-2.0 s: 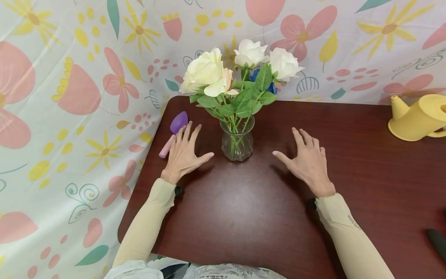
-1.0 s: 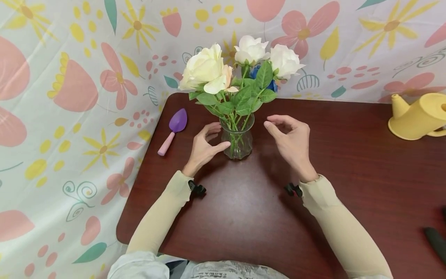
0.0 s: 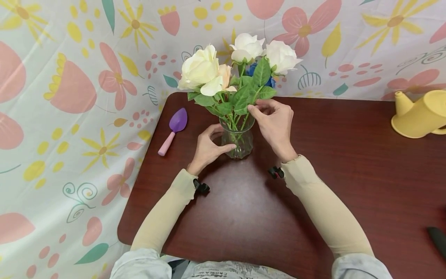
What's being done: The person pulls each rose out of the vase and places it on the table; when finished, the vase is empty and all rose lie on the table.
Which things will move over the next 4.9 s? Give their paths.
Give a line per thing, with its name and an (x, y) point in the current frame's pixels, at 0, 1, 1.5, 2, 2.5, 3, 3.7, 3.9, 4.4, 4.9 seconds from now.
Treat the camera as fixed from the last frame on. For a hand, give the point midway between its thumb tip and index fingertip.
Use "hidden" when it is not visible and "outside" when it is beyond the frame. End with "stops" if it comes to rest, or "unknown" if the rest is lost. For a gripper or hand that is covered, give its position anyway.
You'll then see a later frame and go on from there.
white rose: (280, 59) (285, 56) (298, 49) (320, 39) (344, 30) (372, 23) (408, 23) (419, 20) (433, 27) (424, 44)
right hand: (258, 104) (258, 102) (265, 96) (275, 89) (288, 83) (303, 74) (333, 69) (345, 68) (363, 74) (368, 90)

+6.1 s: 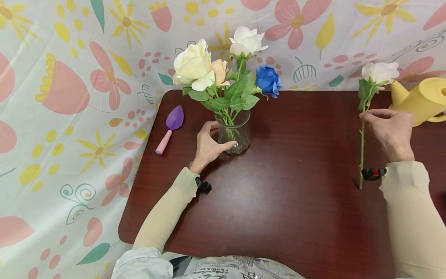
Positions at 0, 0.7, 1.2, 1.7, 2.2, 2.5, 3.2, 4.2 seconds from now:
white rose: (378, 76) (365, 95) (362, 97) (358, 100) (355, 102) stops
right hand: (368, 114) (369, 127) unknown

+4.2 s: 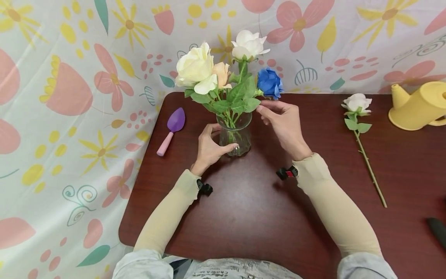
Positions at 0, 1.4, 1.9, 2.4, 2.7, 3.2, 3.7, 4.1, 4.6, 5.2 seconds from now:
blue rose: (269, 83) (265, 78) (269, 76) (275, 70) (281, 66) (297, 59) (318, 52) (343, 49) (378, 47) (414, 52)
right hand: (265, 105) (257, 99) (258, 94) (262, 88) (266, 82) (277, 74) (293, 64) (311, 61) (340, 60) (367, 64)

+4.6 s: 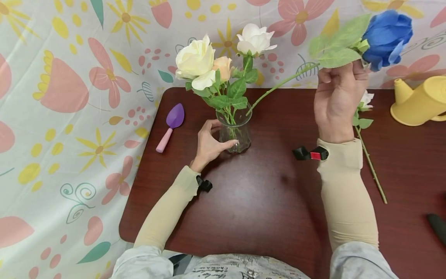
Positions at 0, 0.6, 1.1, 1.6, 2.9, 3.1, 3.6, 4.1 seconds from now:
blue rose: (384, 40) (421, 46) (411, 61) (397, 71) (352, 94) (351, 96) (344, 97) (340, 98)
right hand: (345, 55) (373, 59) (370, 72) (365, 87) (347, 113) (348, 114) (347, 115) (344, 116)

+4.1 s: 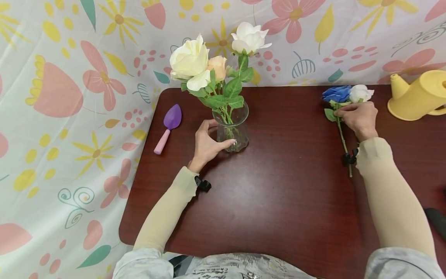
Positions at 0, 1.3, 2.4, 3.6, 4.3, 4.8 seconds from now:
blue rose: (337, 95) (320, 101) stops
white rose: (249, 40) (249, 40) (249, 40) (243, 36) (259, 23) (277, 15)
right hand: (341, 113) (319, 98) (247, 90) (240, 88) (247, 82) (255, 76)

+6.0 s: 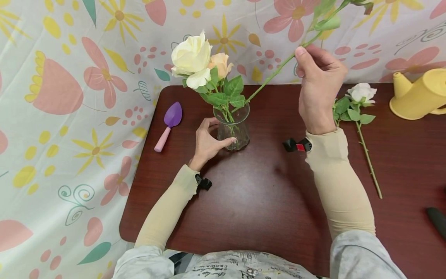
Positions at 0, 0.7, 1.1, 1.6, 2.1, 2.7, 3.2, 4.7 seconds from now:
white rose: (345, 5) (363, 13) (370, 14) (372, 10) (343, 31) (311, 79) (307, 91) (309, 94)
right hand: (307, 49) (339, 39) (347, 41) (345, 58) (336, 84) (321, 112) (321, 120) (328, 127)

